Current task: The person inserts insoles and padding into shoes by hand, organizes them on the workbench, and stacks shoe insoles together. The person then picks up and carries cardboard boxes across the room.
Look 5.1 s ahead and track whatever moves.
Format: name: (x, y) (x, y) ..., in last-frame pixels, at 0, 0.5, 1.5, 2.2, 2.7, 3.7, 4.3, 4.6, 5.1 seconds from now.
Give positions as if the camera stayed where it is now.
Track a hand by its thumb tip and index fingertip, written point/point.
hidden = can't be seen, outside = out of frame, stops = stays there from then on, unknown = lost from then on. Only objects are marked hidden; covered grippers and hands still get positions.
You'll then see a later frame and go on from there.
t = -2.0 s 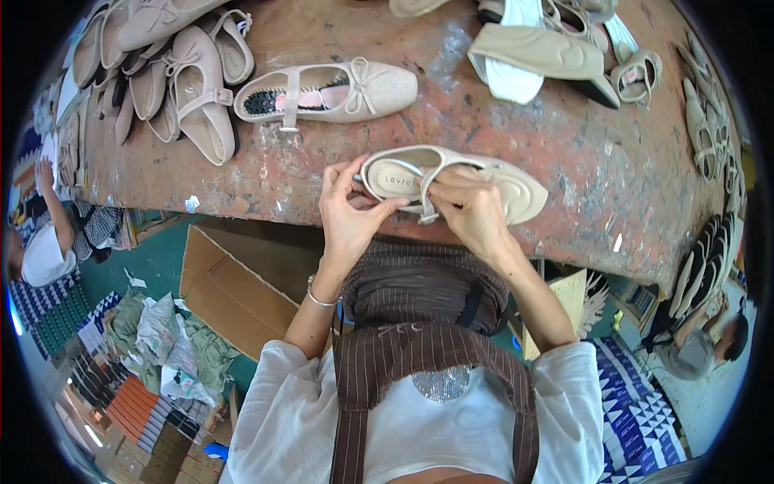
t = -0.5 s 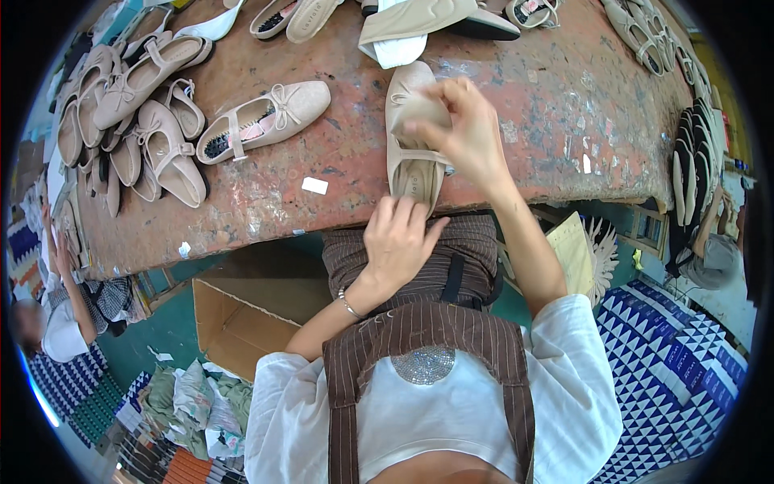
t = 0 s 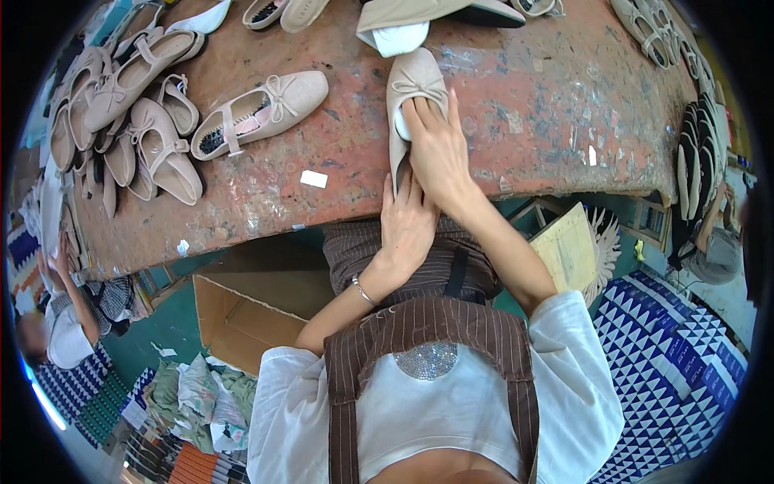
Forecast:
beige insole with white underside: (404, 126) (415, 109) hidden hidden hidden hidden hidden hidden hidden
beige flat shoe with bow: (490, 13) (490, 13) (490, 13) (454, 20) (431, 87) (380, 175) (381, 180) (385, 179) (398, 132)
beige insole with white underside: (409, 11) (409, 11) (402, 34) (528, 153) (573, 141) (406, 169) (405, 173) (409, 172) (396, 121)
left hand: (435, 203)/(431, 171) (439, 203)/(433, 172) (127, 120)/(111, 106) (420, 26)/(404, 10) (394, 129)/(392, 108) (350, 202)/(312, 178) (320, 182)/(317, 183) (314, 182)/(312, 183) (386, 196)/(375, 208)
right hand: (415, 135)/(409, 108) (415, 147)/(412, 122) (419, 35)/(403, 12) (545, 130)/(524, 111) (592, 128)/(562, 111) (375, 191)/(365, 189) (370, 199)/(351, 187) (377, 205)/(354, 192) (420, 86)/(424, 78)

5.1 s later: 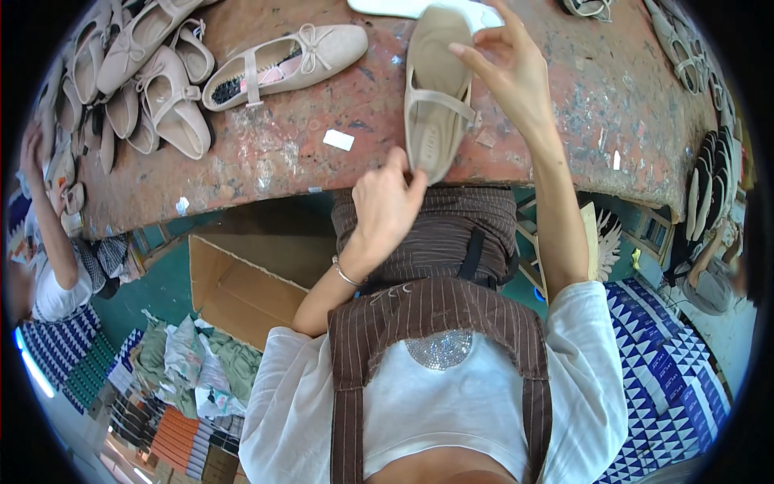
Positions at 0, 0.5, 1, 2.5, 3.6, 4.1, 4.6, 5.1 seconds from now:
beige flat shoe with bow: (437, 103) (435, 74) (436, 74) hidden hidden hidden hidden hidden
beige flat shoe with bow: (285, 67) (285, 67) (285, 67) (432, 110) (413, 118) (411, 122) (419, 108) (439, 79)
beige insole with white underside: (405, 6) (405, 6) (405, 6) (620, 95) (434, 116) (433, 121) (430, 100) (442, 96)
left hand: (412, 167)/(399, 178) (456, 180)/(452, 149) (456, 181)/(453, 146) (415, 145)/(409, 124) (368, 145)/(336, 120) (342, 118)/(340, 123) (354, 132)/(348, 140) (455, 181)/(451, 144)
right hand: (470, 59)/(474, 52) (441, 89)/(433, 62) (437, 89)/(434, 66) (620, 94)/(601, 68) (416, 139)/(398, 131) (395, 154)/(365, 140) (454, 112)/(449, 93) (449, 114)/(439, 88)

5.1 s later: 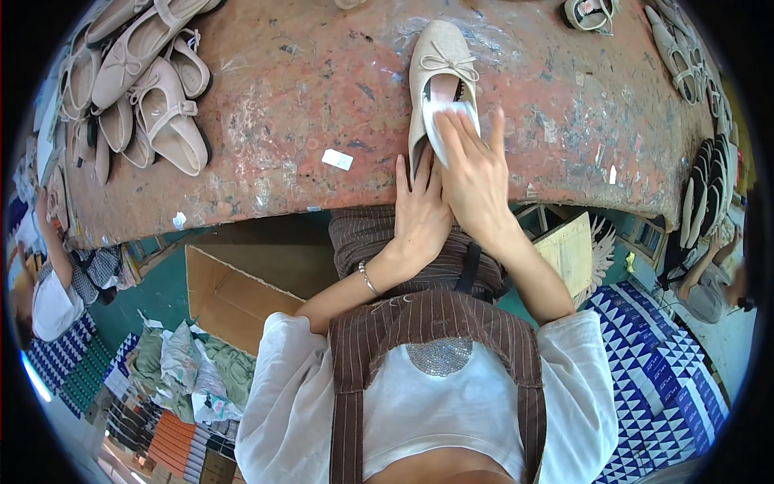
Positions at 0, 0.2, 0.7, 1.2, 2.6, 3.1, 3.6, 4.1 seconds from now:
beige insole with white underside: (445, 123) (430, 100) (443, 80) hidden hidden hidden hidden hidden
beige flat shoe with bow: hidden hidden outside outside outside outside outside (488, 7)
beige insole with white underside: hidden hidden hidden outside (428, 68) (399, 81) (542, 124) (555, 161)
beige insole with white underside: hidden hidden hidden hidden (474, 139) (474, 139) outside outside
left hand: (453, 198)/(450, 161) (451, 194)/(447, 157) (450, 195)/(447, 164) (451, 191)/(445, 165) (497, 106)/(476, 79) (473, 97)/(470, 75) outside (475, 42)/(467, 23)
right hand: (449, 135)/(440, 108) (444, 109)/(434, 81) (439, 127)/(435, 90) (433, 101)/(439, 92) (484, 101)/(498, 36) (470, 104)/(486, 41) (593, 107)/(581, 79) (617, 150)/(581, 119)

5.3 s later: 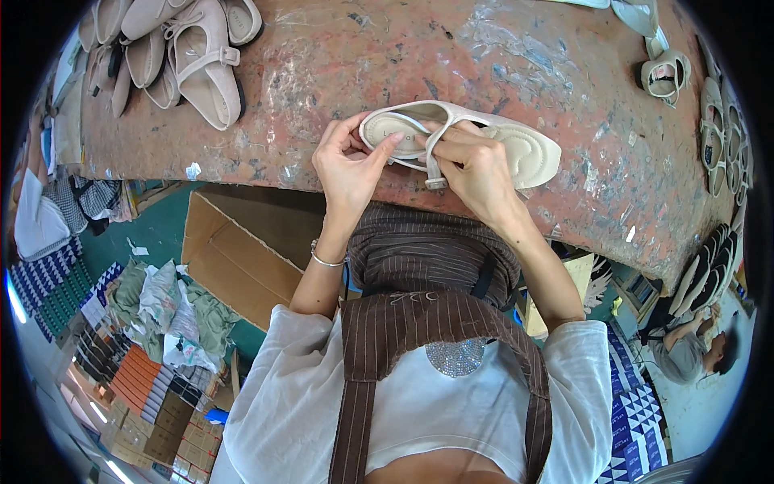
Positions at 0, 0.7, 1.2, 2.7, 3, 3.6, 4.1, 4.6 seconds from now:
beige flat shoe with bow: (447, 143) (448, 146) (488, 138) (494, 109) (432, 85) hidden hidden hidden
beige insole with white underside: (469, 145) (472, 152) (493, 126) hidden hidden hidden hidden hidden
beige insole with white underside: outside outside outside outside outside (601, 64) (644, 203) (538, 176)
beige flat shoe with bow: hidden hidden hidden outside outside outside (551, 84) (444, 149)
left hand: (395, 134)/(372, 115) (377, 112)/(375, 117) (433, 183)/(418, 188) (477, 200)/(484, 168) (371, 174)/(366, 151) outside (481, 110)/(498, 95) (386, 150)/(347, 116)
right hand: (436, 154)/(420, 139) (439, 170)/(415, 145) (528, 83)/(537, 66) (492, 109)/(495, 105) (582, 80)/(570, 60) (593, 63)/(585, 51) (652, 193)/(624, 165) (486, 181)/(475, 160)

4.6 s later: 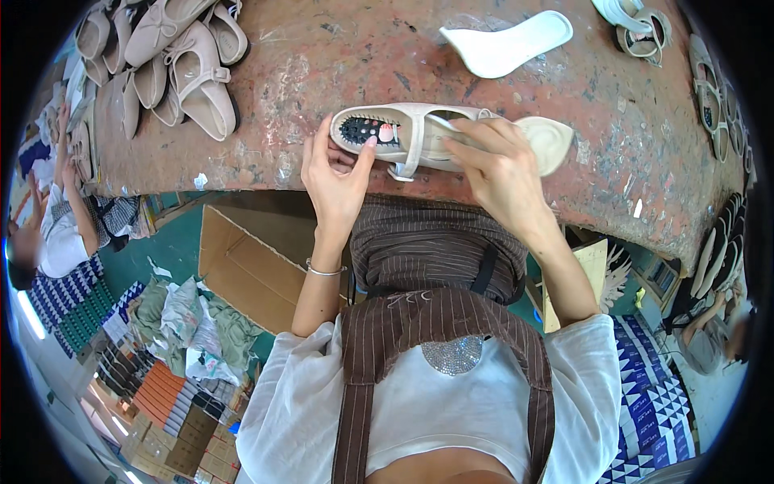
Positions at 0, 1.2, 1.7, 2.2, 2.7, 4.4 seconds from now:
beige insole with white underside: (508, 143) (434, 140) (457, 105) (441, 95) (450, 80) hidden
beige flat shoe with bow: (423, 137) (423, 139) (457, 113) (454, 90) (456, 89) hidden
beige insole with white underside: (508, 47) (508, 47) (508, 47) (508, 47) (508, 47) (620, 153)
left hand: (369, 144)/(331, 117) (349, 114)/(345, 125) (446, 189)/(428, 191) (464, 190)/(463, 153) (460, 189)/(462, 154) unknown
right hand: (467, 162)/(452, 141) (421, 168)/(396, 145) (488, 87)/(494, 68) (462, 114)/(455, 74) (450, 116)/(451, 77) (635, 145)/(623, 128)

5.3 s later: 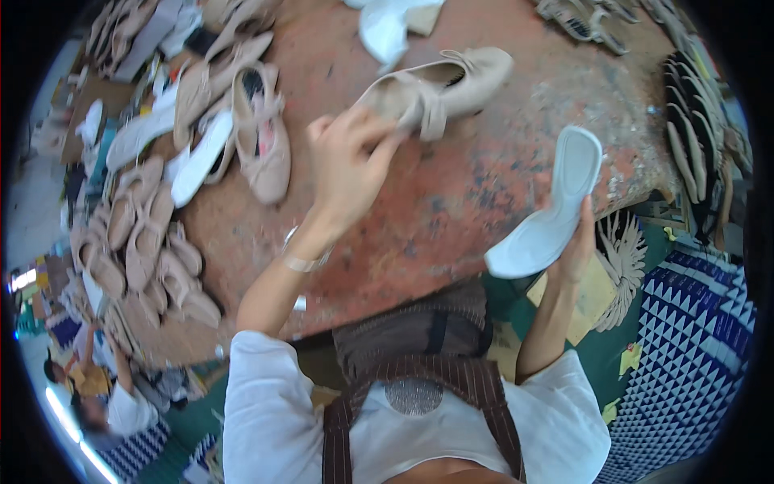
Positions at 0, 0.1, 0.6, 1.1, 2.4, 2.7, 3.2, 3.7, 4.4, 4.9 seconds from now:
beige insole with white underside: (554, 212) (496, 209) (354, 261) (349, 263) (354, 206) (385, 239) (380, 234) (374, 228) hidden hidden
beige flat shoe with bow: (433, 92) (365, 220) (323, 275) (319, 279) (342, 235) (374, 260) (323, 170) (321, 236) stops
left hand: (394, 144)/(394, 137) (329, 270)/(334, 263) (306, 291)/(281, 280) (304, 284)/(289, 278) (258, 359)/(250, 327) outside (241, 440)/(225, 414) (413, 265)/(394, 233) (400, 273)/(385, 246) (392, 281)/(378, 254)
right hand: (582, 195)/(552, 172) (512, 230)/(503, 198) (344, 279)/(330, 276) (328, 287)/(321, 283) (345, 186)/(345, 131) (358, 185)/(355, 136) (347, 166)/(343, 119) (378, 258)/(357, 228) (344, 215)/(336, 196) (337, 247)/(327, 219)

